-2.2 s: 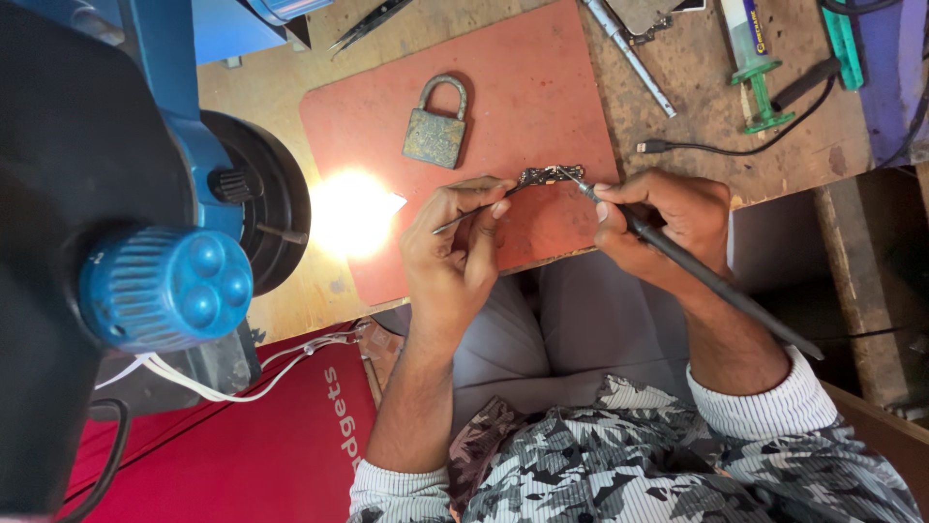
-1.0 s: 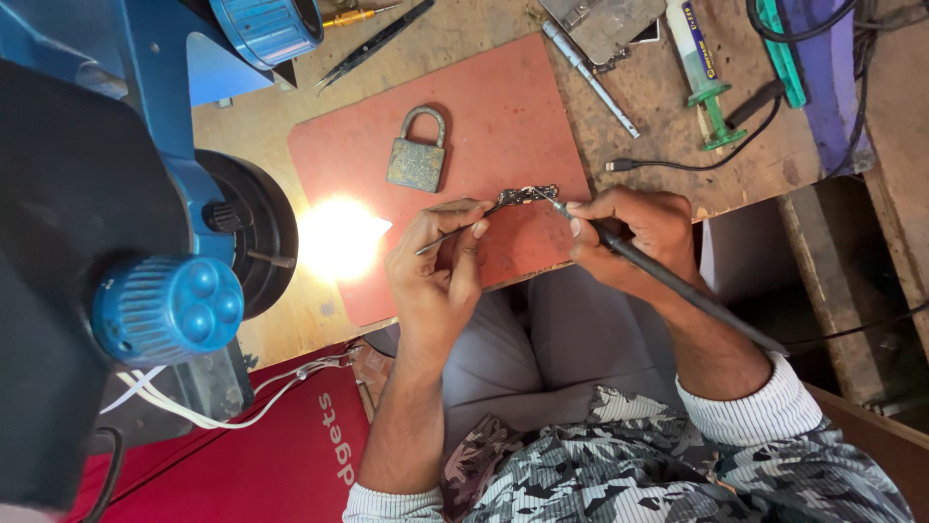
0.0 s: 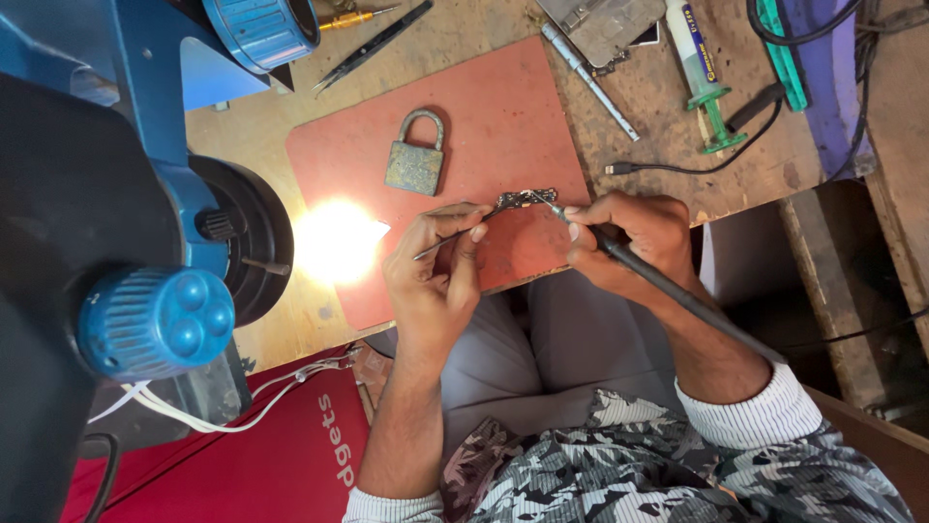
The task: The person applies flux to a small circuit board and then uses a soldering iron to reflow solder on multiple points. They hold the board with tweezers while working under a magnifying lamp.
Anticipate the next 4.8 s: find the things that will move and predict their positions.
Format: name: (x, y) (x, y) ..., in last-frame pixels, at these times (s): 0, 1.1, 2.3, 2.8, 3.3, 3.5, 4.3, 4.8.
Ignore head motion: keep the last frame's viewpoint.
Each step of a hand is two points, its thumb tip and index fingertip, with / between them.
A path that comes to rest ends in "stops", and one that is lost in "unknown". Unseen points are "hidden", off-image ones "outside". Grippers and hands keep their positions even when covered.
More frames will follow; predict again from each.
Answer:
black soldering iron: (650, 273) (652, 272) (646, 276) (647, 274) (649, 276) (645, 257) (601, 251) (676, 178)
flux syringe with green plunger: (697, 64) (697, 64) (697, 64) (697, 64) (697, 64) (697, 64) (697, 64) (672, 70)
left hand: (475, 227)/(476, 219) (476, 227)/(475, 219) (475, 229)/(475, 218) (477, 227)/(475, 221) (477, 228)/(475, 219) (476, 230)/(475, 222) (471, 231)/(468, 226) (456, 231)/(444, 223)
right hand: (578, 223)/(584, 218) (578, 222)/(584, 214) (573, 227)/(582, 219) (574, 225)/(582, 218) (577, 228)/(584, 220) (586, 205)/(587, 185) (547, 191)/(544, 177) (665, 133)/(670, 106)

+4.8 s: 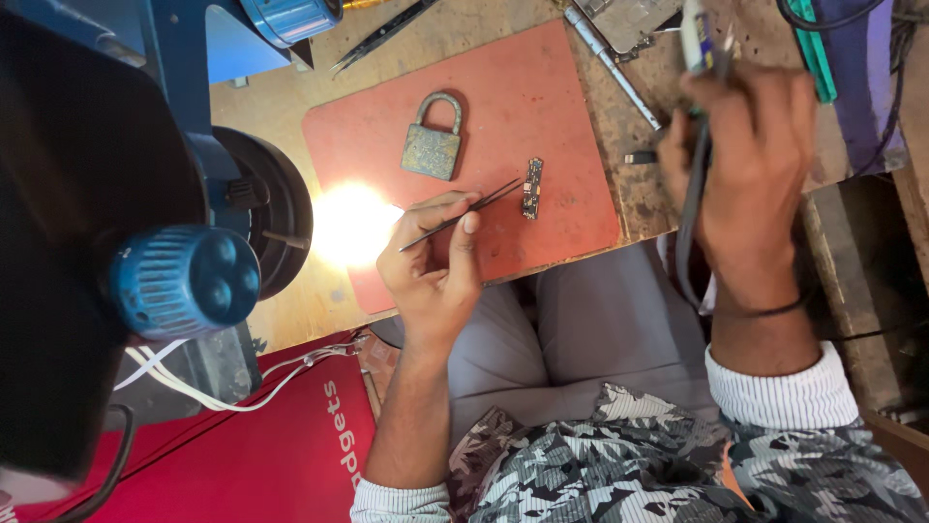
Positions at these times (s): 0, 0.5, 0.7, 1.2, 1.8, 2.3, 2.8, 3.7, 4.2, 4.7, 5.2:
black soldering iron: (698, 167) (702, 268) (714, 275) (697, 276) (697, 276) (692, 271) (694, 273) (649, 263) (647, 271) (646, 273) (635, 277)
flux syringe with green plunger: (700, 55) (622, 210) (630, 228) (619, 232) (617, 229) (614, 228) (612, 231) (755, 48) stops
right hand: (688, 121)/(696, 92) (634, 241)/(657, 210) (656, 254)/(683, 229) (646, 254)/(669, 232) (645, 250)/(671, 228) (643, 251)/(669, 230) (639, 252)/(667, 231) (607, 216)/(609, 186) (583, 223)/(595, 215) (579, 218)/(585, 208) (571, 217)/(582, 209)

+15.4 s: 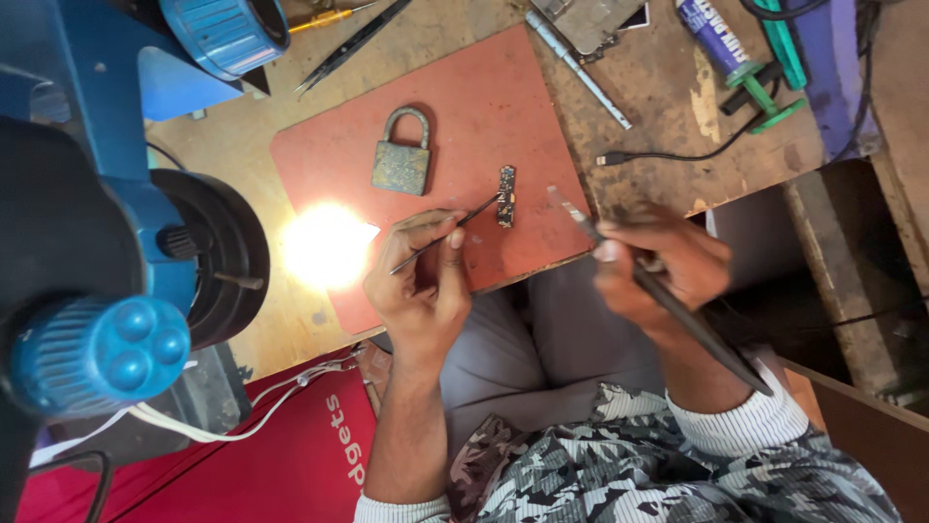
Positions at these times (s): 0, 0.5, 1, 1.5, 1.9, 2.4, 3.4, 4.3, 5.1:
black soldering iron: (656, 291) (884, 308) (907, 308) (742, 321) (615, 290) (608, 284) stops
right hand: (616, 241)/(622, 226) (867, 215)/(857, 206) (901, 230)/(862, 230) (719, 233)/(722, 230) (549, 229)/(557, 220) stops

